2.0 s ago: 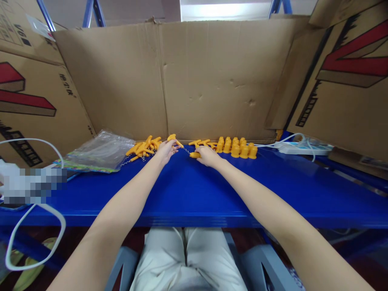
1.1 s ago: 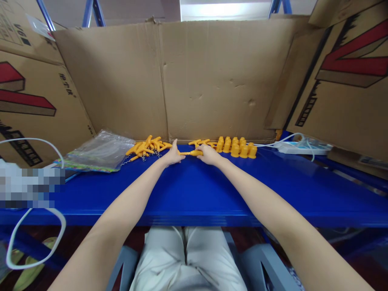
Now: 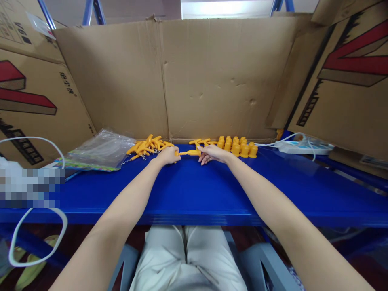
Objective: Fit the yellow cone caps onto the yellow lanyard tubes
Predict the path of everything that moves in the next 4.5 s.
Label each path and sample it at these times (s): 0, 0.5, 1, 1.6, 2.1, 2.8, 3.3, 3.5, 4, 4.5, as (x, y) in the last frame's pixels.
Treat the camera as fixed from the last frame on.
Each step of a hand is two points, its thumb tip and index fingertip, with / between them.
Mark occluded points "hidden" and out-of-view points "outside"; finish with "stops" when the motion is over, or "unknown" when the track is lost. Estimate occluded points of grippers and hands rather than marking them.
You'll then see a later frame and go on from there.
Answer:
left hand: (178, 158)/(178, 156) (181, 157)/(179, 154) (184, 157)/(180, 155) (182, 157)/(177, 156) (183, 157)/(178, 155) (183, 157)/(177, 156) (183, 155)/(179, 152) (185, 155)/(180, 151) stops
right hand: (195, 148)/(198, 154) (195, 150)/(201, 155) (197, 143)/(202, 155) (195, 153)/(197, 151) (194, 150)/(200, 155) (193, 156)/(191, 150) (191, 155)/(194, 155) (189, 155)/(195, 158) (191, 154)/(197, 157) (193, 153)/(196, 157)

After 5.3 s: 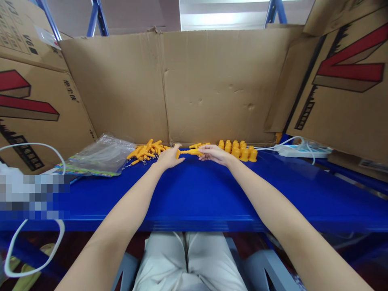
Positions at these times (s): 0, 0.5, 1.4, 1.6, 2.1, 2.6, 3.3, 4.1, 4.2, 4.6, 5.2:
yellow T-handle corkscrew tube: (183, 152) (185, 142) (189, 145) stops
yellow cone cap: (195, 152) (193, 143) (194, 150) stops
yellow T-handle corkscrew tube: hidden hidden hidden hidden hidden hidden (163, 145) (182, 160) stops
yellow cone cap: (236, 153) (236, 153) (236, 153) (236, 153) (235, 156) (218, 157) (203, 157) (203, 155) (203, 154) (201, 158) (196, 157)
left hand: (183, 157)/(181, 146) (180, 154)/(179, 154) (181, 156)/(181, 156) (181, 156)/(181, 157) (176, 153)/(176, 153) (161, 159)/(161, 152) (163, 147)/(164, 142) (178, 161)/(180, 160) (178, 161)/(180, 160) (180, 160)/(179, 158) (182, 163)/(181, 158)
right hand: (197, 150)/(198, 149) (191, 146)/(188, 141) (192, 154)/(189, 150) (193, 155)/(190, 147) (233, 145)/(234, 142) (219, 161)/(218, 157) (199, 161)/(202, 159) (200, 160)/(202, 156) (204, 159)/(203, 153) (206, 158)/(201, 156) (199, 161)/(194, 153)

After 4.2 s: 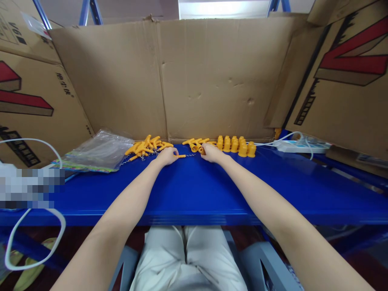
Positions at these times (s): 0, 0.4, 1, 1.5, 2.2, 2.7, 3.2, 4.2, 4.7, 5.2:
yellow T-handle corkscrew tube: (181, 156) (181, 156) (182, 155) (181, 154) (182, 154) (183, 153) (182, 153) (182, 154) (183, 147) (180, 139)
yellow cone cap: (201, 150) (200, 154) (195, 153) (194, 152) (196, 153) (196, 152) (194, 153) (194, 153) (195, 143) (187, 142)
left hand: (177, 157)/(178, 157) (178, 157)/(178, 154) (180, 159)/(180, 154) (178, 158)/(179, 155) (180, 158)/(180, 155) (180, 158)/(180, 155) (182, 157)/(179, 155) (184, 157)/(180, 154) (183, 153)/(180, 139) (175, 153)/(174, 151)
right hand: (203, 155)/(201, 150) (204, 154)/(200, 152) (197, 157)/(192, 149) (194, 148)/(198, 153) (197, 146)/(201, 156) (196, 147)/(199, 154) (197, 145)/(198, 151) (197, 150)/(199, 153) (198, 140)/(198, 139) (187, 144)/(181, 140)

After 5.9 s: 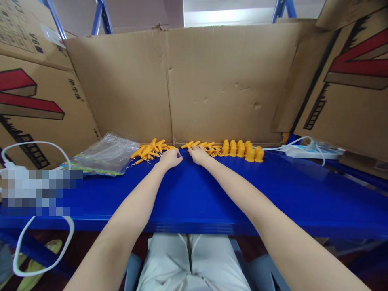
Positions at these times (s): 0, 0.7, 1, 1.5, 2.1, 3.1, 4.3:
yellow T-handle corkscrew tube: hidden hidden hidden hidden hidden (173, 149) (189, 160)
yellow cone cap: (233, 151) hidden hidden hidden (229, 152) (223, 158) (212, 157)
left hand: (180, 157)/(180, 157) (181, 158)/(181, 160) (182, 159)/(181, 159) (164, 157)/(164, 151) (166, 155)/(165, 151) (171, 147)/(169, 151) (186, 163)/(187, 164)
right hand: (191, 154)/(188, 151) (225, 149)/(222, 145) (230, 149)/(225, 148) (231, 154)/(225, 149) (231, 151)/(225, 149) (219, 160)/(222, 156) (211, 161)/(210, 157)

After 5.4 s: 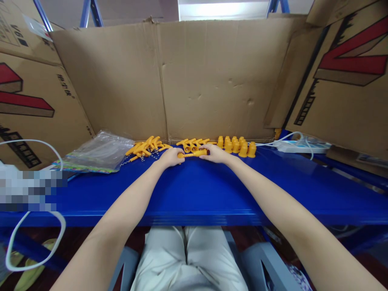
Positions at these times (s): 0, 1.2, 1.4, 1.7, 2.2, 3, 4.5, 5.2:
left hand: (182, 159)/(184, 155) (182, 158)/(183, 155) (182, 157)/(182, 155) (182, 157)/(182, 154) (185, 156)/(181, 153) (186, 156)/(182, 154) stops
right hand: (201, 157)/(198, 149) (203, 145)/(205, 157) (200, 151)/(202, 151) (200, 145)/(204, 154) (199, 145)/(202, 154) (199, 155)/(196, 150) (195, 153)/(200, 158) (195, 151)/(200, 154)

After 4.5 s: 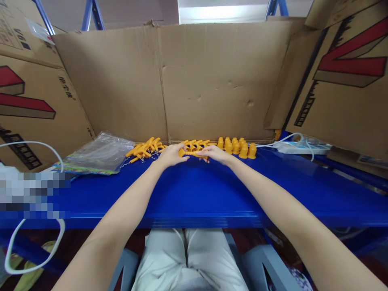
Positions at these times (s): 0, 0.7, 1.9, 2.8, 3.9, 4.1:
yellow T-handle corkscrew tube: (187, 153) (187, 153) (177, 137) (175, 144) (178, 146) (178, 146)
yellow cone cap: (201, 154) (201, 153) (187, 140) (180, 149) stops
left hand: (188, 158)/(185, 152) (190, 157)/(185, 152) (164, 147)/(164, 143) (167, 149)/(168, 146) (169, 149)/(170, 150) (166, 149)/(168, 150)
right hand: (195, 154)/(200, 159) (195, 152)/(200, 155) (182, 141)/(181, 137) (179, 152)/(176, 151) (219, 143)/(217, 140) (222, 144)/(220, 142)

